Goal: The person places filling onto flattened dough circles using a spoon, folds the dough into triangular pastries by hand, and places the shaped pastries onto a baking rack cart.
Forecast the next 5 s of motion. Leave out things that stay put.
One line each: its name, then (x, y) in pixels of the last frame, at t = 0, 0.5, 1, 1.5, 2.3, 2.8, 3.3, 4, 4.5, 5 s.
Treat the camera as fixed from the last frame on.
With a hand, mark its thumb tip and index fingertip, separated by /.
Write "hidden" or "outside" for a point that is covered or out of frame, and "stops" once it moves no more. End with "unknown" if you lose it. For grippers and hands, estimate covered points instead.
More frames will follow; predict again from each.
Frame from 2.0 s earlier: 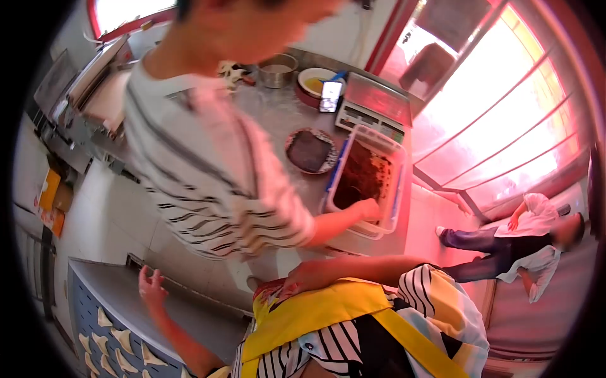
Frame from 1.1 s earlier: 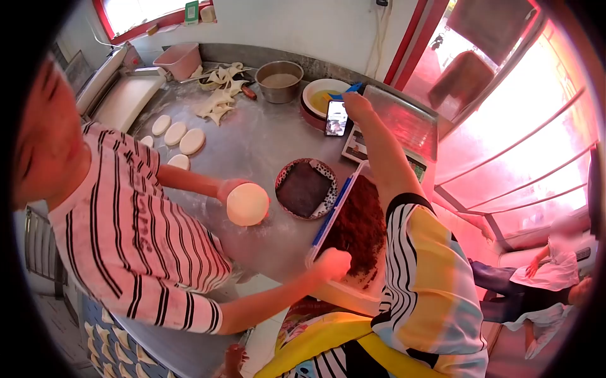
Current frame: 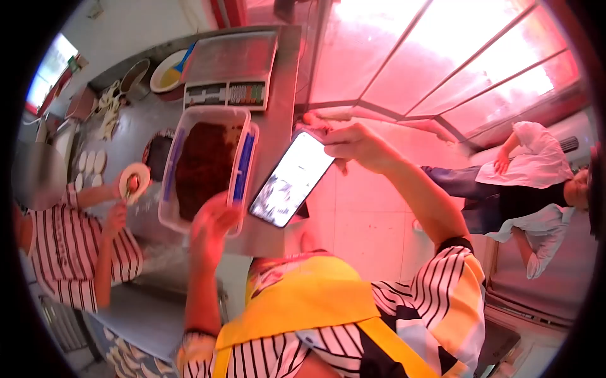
black smartphone: (292, 180) (331, 172) (317, 168) (319, 163) (307, 209) hidden hidden hidden hidden hidden
left hand: (202, 222)/(230, 206) (279, 180)/(331, 178) (274, 184)/(315, 171) (288, 174)/(313, 175) (287, 201)/(273, 184) (285, 201)/(271, 187) (289, 197)/(279, 178) (221, 345)/(209, 337) (242, 355)/(243, 356) (233, 376)/(235, 377)
right hand: (326, 149)/(323, 152) (366, 167)/(347, 142) (343, 164)/(304, 141) (326, 176)/(306, 163) (310, 214)/(313, 212) (311, 236)/(311, 233) (328, 208)/(323, 217) (304, 232)/(306, 225) (266, 249)/(269, 243) (205, 292)/(205, 284)

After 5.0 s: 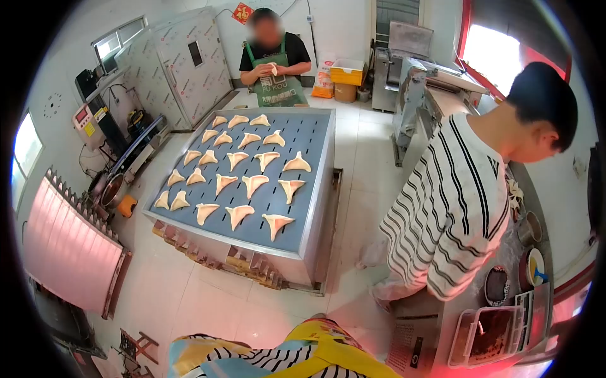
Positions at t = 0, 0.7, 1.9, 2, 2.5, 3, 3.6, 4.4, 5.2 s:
left hand: (263, 331)/(254, 325) (343, 289)/(338, 280) (469, 185)/(468, 176) (463, 180)/(463, 172) (456, 180)/(456, 173) (455, 158)/(458, 153) (459, 158)/(460, 157) (456, 158)/(458, 154) (426, 156)/(426, 157)
right hand: (394, 339)/(397, 337) (387, 334)/(393, 330) (499, 257)/(499, 258) (504, 247)/(502, 249) (491, 228)/(489, 230) (509, 147)/(508, 150) (499, 164)/(499, 166) (507, 138)/(505, 139) (484, 176)/(483, 177)

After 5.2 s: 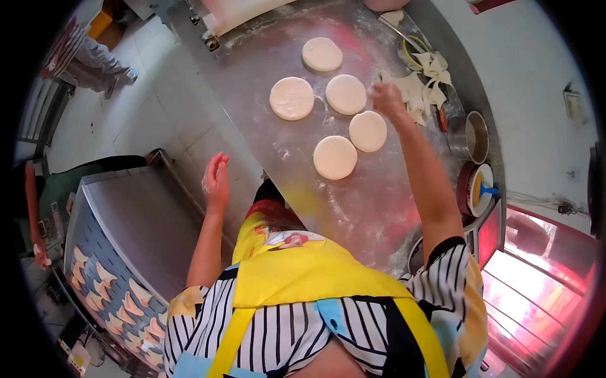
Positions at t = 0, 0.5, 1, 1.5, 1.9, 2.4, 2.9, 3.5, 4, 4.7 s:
round dough wrapper: (335, 157) (335, 157) (335, 157) (335, 157) (338, 159) (423, 236) (415, 221) (403, 221) (418, 230) (396, 232)
left hand: (220, 162)/(221, 153) (226, 144)/(227, 139) (235, 127)/(237, 123) (306, 167)/(299, 149) (336, 156)/(327, 144) (388, 240)/(408, 239) (355, 199)/(368, 189) (399, 211)/(411, 195) (401, 241)/(411, 229) (391, 238)/(406, 219)
right hand: (369, 93)/(368, 92) (334, 41)/(334, 40) (352, 153)/(347, 147) (345, 202)/(353, 181) (373, 216)/(380, 203) (430, 241)/(429, 230) (381, 217)/(409, 213) (382, 269)/(392, 263) (395, 291)/(397, 283) (395, 282)/(397, 272)

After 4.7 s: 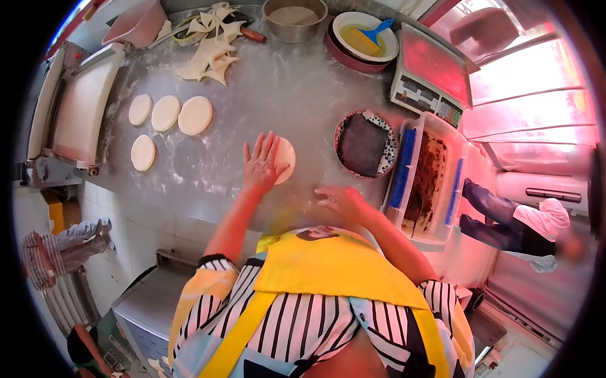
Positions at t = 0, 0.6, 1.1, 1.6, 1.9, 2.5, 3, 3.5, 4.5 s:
round dough wrapper: (276, 160) (284, 160) (363, 159) (364, 145) (364, 141) (359, 151) (358, 152) (358, 189) (434, 168)
metal spoon: (418, 213) (418, 213) (418, 213) hidden hidden hidden hidden (423, 215) (444, 193)
left hand: (289, 167)/(279, 139) (283, 158)/(275, 155) (347, 155)/(344, 146) (327, 145)/(320, 136) (341, 153)/(336, 148) (335, 154)/(331, 141) (328, 157)/(332, 157) (315, 185)/(346, 167) (405, 152)/(424, 143)
right hand: (324, 207)/(319, 194) (315, 167)/(305, 161) (372, 156)/(373, 152) (362, 114)/(355, 123) (358, 128)/(349, 135) (366, 140)/(357, 145) (369, 148)/(375, 144) (423, 218)/(423, 211) (451, 198)/(448, 194)

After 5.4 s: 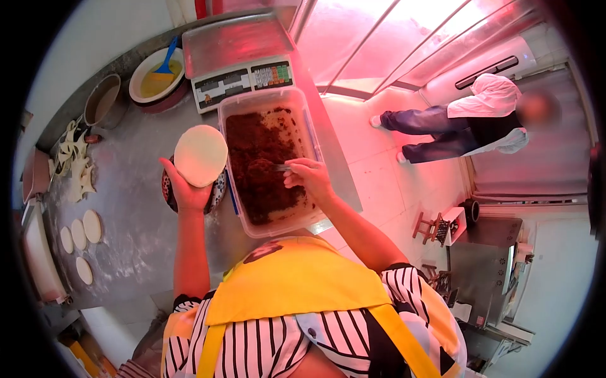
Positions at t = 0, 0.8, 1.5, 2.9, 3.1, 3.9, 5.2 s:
round dough wrapper: (201, 156) (280, 147) (241, 141) (315, 144) (309, 141) (199, 239) (186, 256)
metal spoon: (276, 167) (290, 136) (288, 178) (273, 210) stops
left hand: (160, 160)/(191, 143) (240, 131)/(284, 123) (209, 137)/(232, 126) (282, 135)/(300, 123) (304, 153)/(278, 127) (226, 260)/(176, 250) (199, 259)/(181, 261)
right hand: (294, 165)/(287, 164) (311, 161)/(306, 150) (290, 194)/(293, 193) (318, 176)/(328, 124) (314, 169)/(321, 119) (227, 245)/(198, 209) (209, 243)/(193, 240)

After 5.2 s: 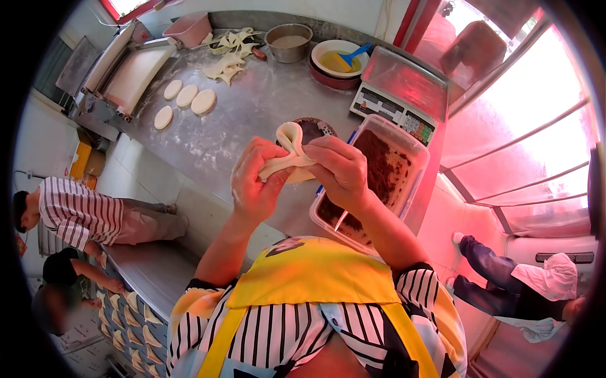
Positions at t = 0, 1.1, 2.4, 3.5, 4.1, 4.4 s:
round dough wrapper: (290, 156) (271, 146) (279, 164) (278, 159) (268, 148) (274, 153)
left hand: (293, 167)/(284, 154) (265, 154)/(267, 132) (261, 143)/(291, 160) (269, 145)/(294, 155) (251, 133)/(278, 138) (286, 163)/(293, 151)
right hand: (310, 166)/(308, 151) (292, 157)/(295, 132) (294, 169)/(288, 152) (284, 161)/(282, 148) (285, 153)/(287, 145) (302, 161)/(307, 156)

